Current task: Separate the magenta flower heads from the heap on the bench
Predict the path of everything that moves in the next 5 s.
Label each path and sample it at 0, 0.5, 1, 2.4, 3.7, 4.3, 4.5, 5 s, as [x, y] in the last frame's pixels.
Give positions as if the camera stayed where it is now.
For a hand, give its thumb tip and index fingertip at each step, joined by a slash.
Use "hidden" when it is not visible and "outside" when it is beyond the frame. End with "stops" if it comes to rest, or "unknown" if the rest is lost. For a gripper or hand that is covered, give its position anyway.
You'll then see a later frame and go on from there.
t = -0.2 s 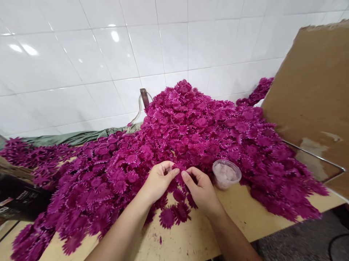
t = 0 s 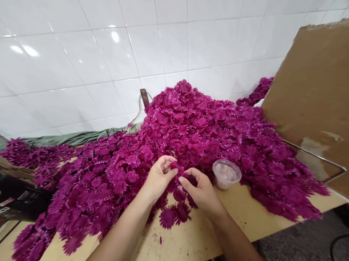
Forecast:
magenta flower head: [178, 173] [173, 168] [186, 176] hidden hidden hidden hidden hidden
magenta flower head: hidden hidden hidden [175, 171] [167, 177] [171, 165] [169, 161] [165, 162]
left hand: [180, 170]/[176, 163] [172, 163]/[172, 154] [190, 180]/[189, 183] [181, 173]/[179, 176] [174, 177]/[175, 177] [175, 168]/[168, 179] [173, 171]/[170, 179] [170, 172]/[171, 176]
right hand: [179, 177]/[181, 180] [182, 174]/[179, 172] [187, 166]/[187, 173] [177, 163]/[178, 170] [177, 158]/[176, 159] [172, 163]/[175, 169] [175, 156]/[176, 161] [164, 169]/[165, 161]

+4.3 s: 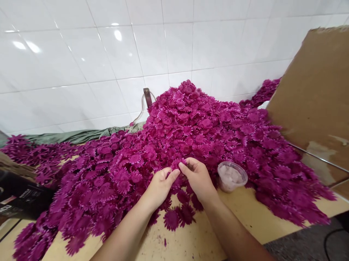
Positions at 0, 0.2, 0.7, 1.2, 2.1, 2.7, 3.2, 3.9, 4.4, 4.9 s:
magenta flower head: [176, 166] [174, 162] [170, 163] [171, 162] [171, 173] hidden hidden hidden hidden hidden
magenta flower head: hidden hidden hidden hidden hidden hidden hidden [182, 165] [183, 169] [177, 170]
left hand: [180, 169]/[173, 180] [179, 172]/[175, 181] [175, 174]/[175, 177] [174, 167]/[170, 179] [177, 168]/[172, 180] [176, 177]/[173, 188] [176, 166]/[168, 179] [176, 179]/[179, 165] [186, 168]/[183, 173] [177, 162]/[174, 176]
right hand: [178, 165]/[180, 170] [180, 157]/[180, 162] [170, 170]/[170, 162] [173, 162]/[176, 168] [173, 174]/[173, 171] [189, 149]/[192, 153] [178, 158]/[181, 160] [183, 160]/[187, 158] [179, 175]/[182, 164] [177, 170]/[179, 170]

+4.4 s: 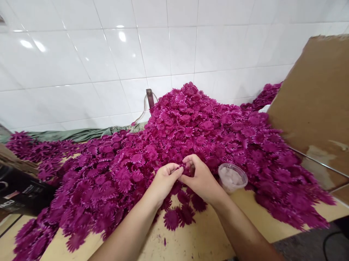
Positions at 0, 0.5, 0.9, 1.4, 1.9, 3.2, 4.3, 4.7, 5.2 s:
magenta flower head: [184, 169] [178, 170] [179, 160] [180, 165] [178, 167] [170, 169] hidden hidden hidden
left hand: [187, 168]/[184, 174] [179, 162]/[175, 176] [178, 162]/[171, 174] [179, 166]/[181, 169] [183, 167]/[184, 164] [176, 167]/[174, 158] [198, 187]/[191, 191] [177, 166]/[179, 163] [181, 159]/[182, 158]
right hand: [180, 175]/[183, 164] [178, 170]/[180, 170] [183, 154]/[184, 157] [183, 163]/[186, 161] [183, 175]/[181, 163] [187, 154]/[188, 146] [193, 144]/[193, 144] [190, 154]/[192, 157] [188, 154]/[188, 152]

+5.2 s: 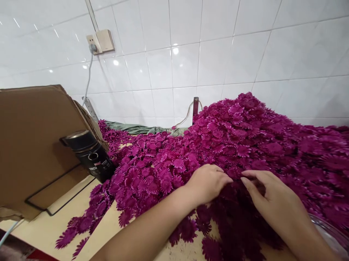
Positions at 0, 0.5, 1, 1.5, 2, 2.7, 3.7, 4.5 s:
magenta flower head: hidden hidden hidden hidden hidden hidden [220, 191] [223, 184]
left hand: [232, 181]/[231, 179] [150, 154]/[152, 156] [178, 153]/[180, 152] [236, 186]/[230, 193] [224, 182]/[210, 194] [223, 187]/[208, 197] [229, 190]/[226, 199] [234, 198]/[225, 203]
right hand: [244, 178]/[241, 175] [233, 187]/[228, 188] [211, 178]/[211, 174] [227, 185]/[219, 180] [233, 182]/[228, 169] [235, 177]/[232, 165] [220, 190]/[216, 188] [229, 178]/[228, 182]

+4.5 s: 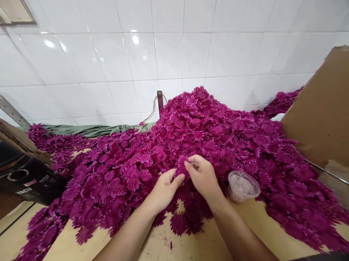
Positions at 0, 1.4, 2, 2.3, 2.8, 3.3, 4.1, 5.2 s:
magenta flower head: [182, 166] [177, 173] [177, 172] [175, 170] [180, 184] [176, 171] [180, 169] hidden
left hand: [188, 175]/[184, 182] [181, 165]/[174, 180] [183, 171]/[178, 178] [180, 168]/[170, 181] [182, 177]/[176, 188] [182, 173]/[181, 174] [181, 172]/[182, 166] [185, 161]/[179, 169]
right hand: [187, 160]/[187, 164] [176, 177]/[173, 172] [187, 159]/[186, 148] [175, 175]/[172, 165] [197, 150]/[197, 152] [178, 176]/[179, 164] [186, 164]/[190, 174] [189, 158]/[195, 169]

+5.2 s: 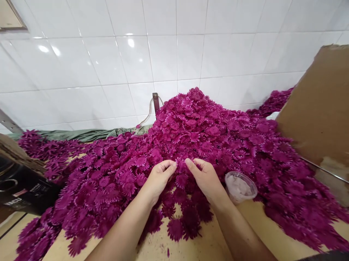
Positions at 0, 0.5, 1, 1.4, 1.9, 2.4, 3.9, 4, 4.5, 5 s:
magenta flower head: [181, 165] [172, 164] [176, 163] [175, 170] [173, 166] [176, 165] hidden hidden hidden hidden
left hand: [181, 164]/[175, 172] [174, 159]/[168, 168] [181, 167]/[179, 168] [175, 163]/[168, 177] [168, 161]/[163, 177] [175, 168]/[176, 168] [172, 165]/[165, 179] [173, 164]/[171, 175] [175, 169]/[173, 169] [178, 171]/[173, 160]
right hand: [185, 161]/[192, 172] [181, 169]/[186, 174] [182, 166]/[181, 169] [175, 172]/[176, 176] [177, 164]/[182, 168] [177, 167]/[182, 171] [182, 157]/[186, 162] [183, 155]/[188, 159] [176, 159]/[183, 156] [183, 157]/[181, 154]

